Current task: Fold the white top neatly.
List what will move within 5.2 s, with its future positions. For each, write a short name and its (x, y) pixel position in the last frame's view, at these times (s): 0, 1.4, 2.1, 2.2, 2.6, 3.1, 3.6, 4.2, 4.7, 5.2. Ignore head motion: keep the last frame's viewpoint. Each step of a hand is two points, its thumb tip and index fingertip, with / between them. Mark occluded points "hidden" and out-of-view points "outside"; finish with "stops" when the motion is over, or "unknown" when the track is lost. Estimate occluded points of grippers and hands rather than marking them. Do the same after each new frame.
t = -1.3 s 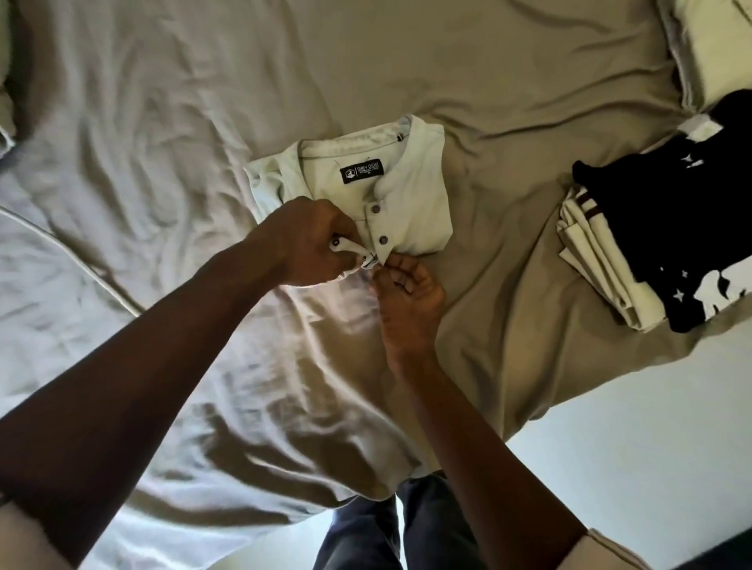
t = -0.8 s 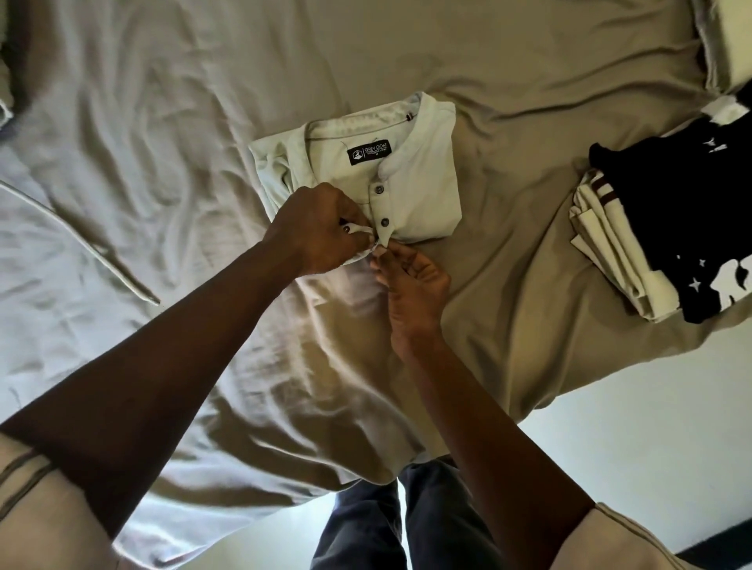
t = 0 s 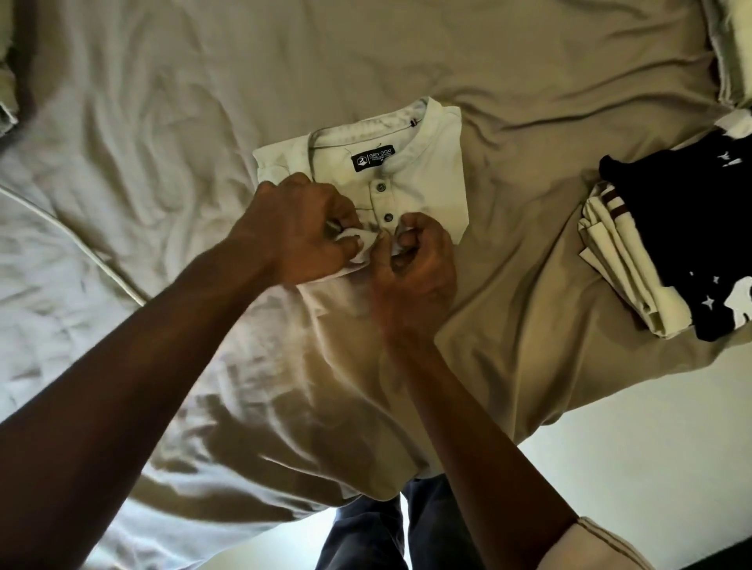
white buttoned top: (367, 188) (364, 184) (365, 186) (364, 186) (362, 185) (360, 186) (359, 181) (364, 179) (348, 185) (355, 188)
left hand: (365, 240)/(358, 224) (373, 216)/(362, 227) (351, 222)/(333, 204) (349, 211)/(330, 201) (360, 170)/(354, 177) (368, 169)/(347, 176) (374, 167)/(347, 182) (355, 123)/(326, 137) (258, 113)/(259, 141) (291, 179)/(268, 205)
right hand: (389, 235)/(406, 220) (382, 236)/(378, 235) (393, 201)/(391, 196) (393, 203)/(392, 197) (390, 188)/(392, 181) (383, 189)/(383, 184) (371, 188)/(371, 193) (390, 169)/(377, 181) (438, 121)/(449, 137) (452, 141)/(460, 161)

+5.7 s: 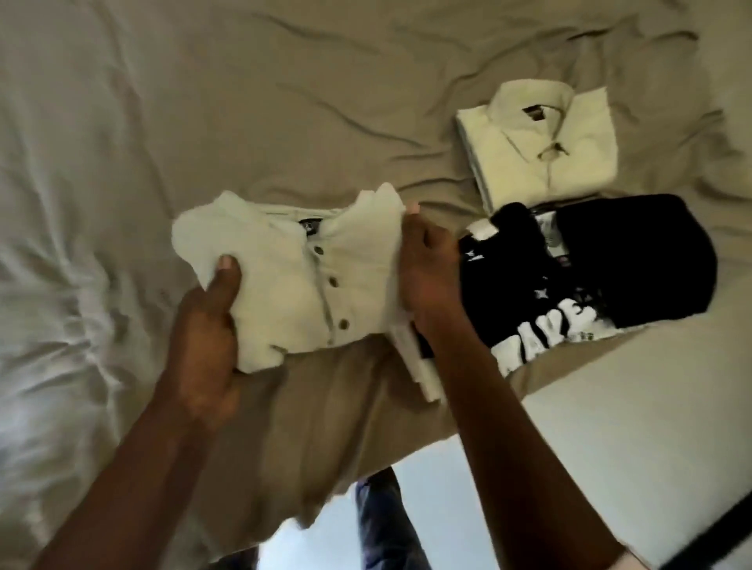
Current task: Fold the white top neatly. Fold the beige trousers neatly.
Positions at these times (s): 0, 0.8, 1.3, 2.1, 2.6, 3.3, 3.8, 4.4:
white buttoned top: (308, 280) (503, 299) hidden hidden hidden hidden hidden hidden
left hand: (222, 262)/(255, 257) (240, 332)/(223, 315) outside unknown
right hand: (414, 212)/(398, 246) (394, 214)/(396, 200) outside unknown

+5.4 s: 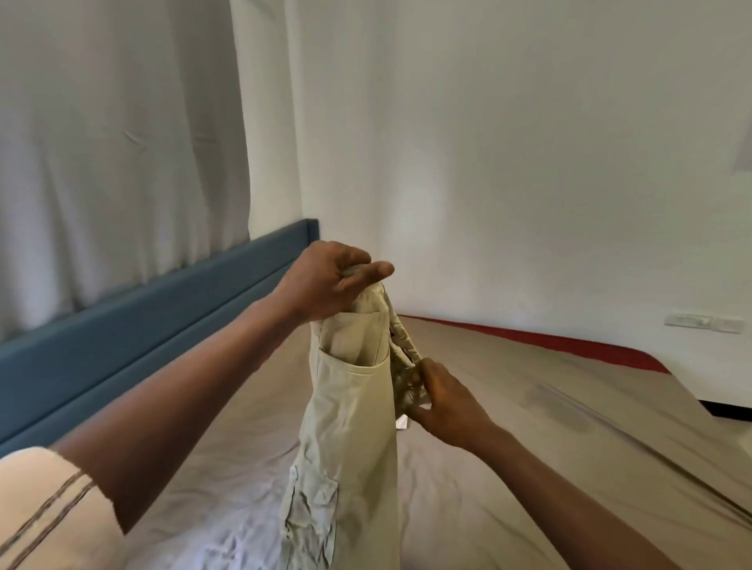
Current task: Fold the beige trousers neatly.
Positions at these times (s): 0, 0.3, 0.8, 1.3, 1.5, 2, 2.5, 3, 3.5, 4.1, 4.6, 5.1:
beige cargo trousers: (350, 429) (349, 419) (405, 388) (430, 505) (434, 527) (424, 518) (438, 496) (446, 507) (442, 538) (401, 495) (360, 445) (200, 372)
left hand: (391, 263)/(352, 288) (317, 318)/(303, 294) (321, 274)/(306, 278) (422, 426)/(417, 416) (435, 439)/(427, 424) (410, 455)/(433, 431) (414, 450)/(405, 425) (437, 424)/(409, 412) (455, 388)/(432, 360) (304, 445)/(325, 464) (286, 398)/(289, 406) (124, 300)/(131, 306)
right hand: (407, 404)/(413, 384) (449, 347)/(449, 344) (507, 268)/(506, 289) (438, 430)/(442, 419) (441, 442)/(442, 425) (448, 439)/(451, 413) (490, 386)/(498, 368) (508, 375)/(508, 351) (479, 348)/(474, 388) (480, 332)/(477, 366) (455, 290)/(453, 333) (268, 304)/(274, 263)

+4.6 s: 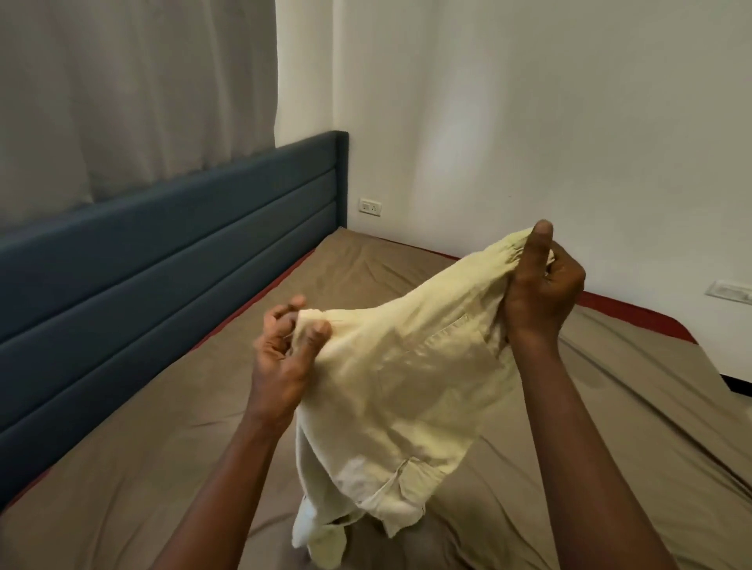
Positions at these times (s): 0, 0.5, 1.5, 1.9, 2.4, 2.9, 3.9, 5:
beige cargo trousers: (405, 382) (217, 273) (319, 482) (319, 487) (370, 503) (361, 491) (310, 456) (262, 448)
left hand: (327, 322)/(327, 331) (149, 193)/(156, 200) outside outside outside (271, 521)/(274, 522) (185, 445)/(177, 433) (188, 434)/(185, 440)
right hand: (544, 224)/(531, 275) (307, 216)/(317, 168) (454, 557)/(459, 559) (420, 537)/(437, 534) (501, 533)/(525, 527) (332, 541)/(331, 530) (268, 451)/(279, 430) (211, 403)/(212, 402)

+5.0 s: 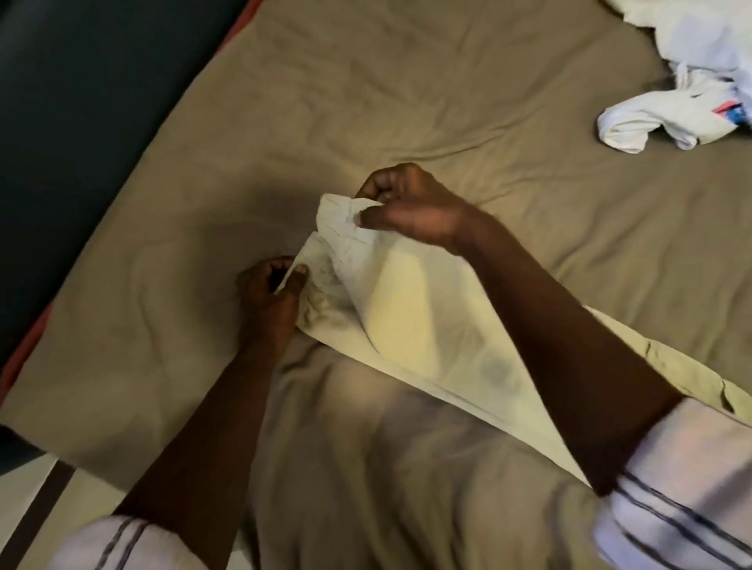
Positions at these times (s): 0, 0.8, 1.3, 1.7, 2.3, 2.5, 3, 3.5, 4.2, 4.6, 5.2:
beige cargo trousers: (517, 364) (544, 374) (552, 386) (595, 402) (575, 394) (586, 405) (564, 386) (525, 368) stops
left hand: (306, 266)/(297, 270) (302, 254)/(286, 256) (295, 246)/(281, 263) (495, 322)/(490, 292) (605, 354)/(603, 327) (683, 410)/(677, 380) (734, 396)/(697, 373) outside outside/(742, 390) (509, 380)/(485, 330) (392, 291)/(365, 244)
right hand: (359, 220)/(359, 218) (321, 241)/(332, 215) (328, 352)/(334, 334) (539, 350)/(571, 346) (642, 508)/(636, 507) (660, 555)/(644, 534) outside outside outside (586, 425)/(607, 389) (484, 361)/(514, 324)

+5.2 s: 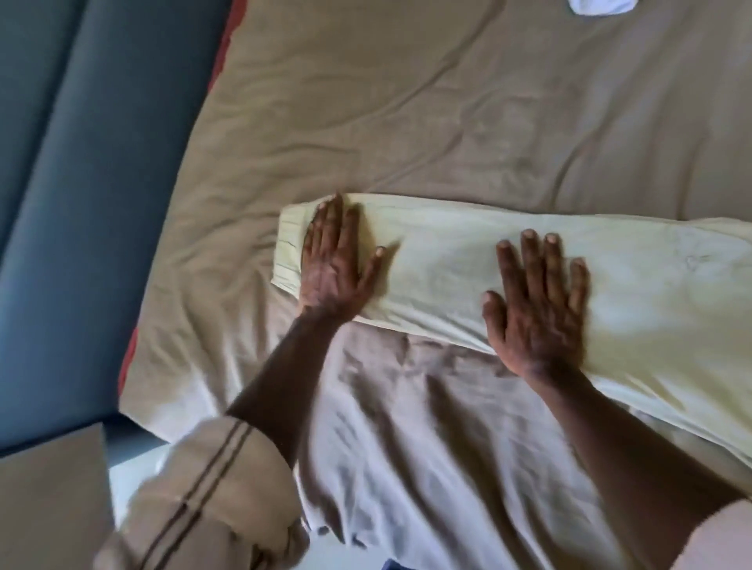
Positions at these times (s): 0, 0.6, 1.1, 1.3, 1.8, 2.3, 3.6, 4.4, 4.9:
beige cargo trousers: (599, 306) (618, 310) (747, 345) (736, 338) (750, 347) (738, 335) (702, 324) (729, 343) outside
left hand: (374, 244)/(344, 211) (341, 206)/(342, 213) outside outside (660, 305)/(624, 287) (583, 309)/(563, 325) outside outside outside

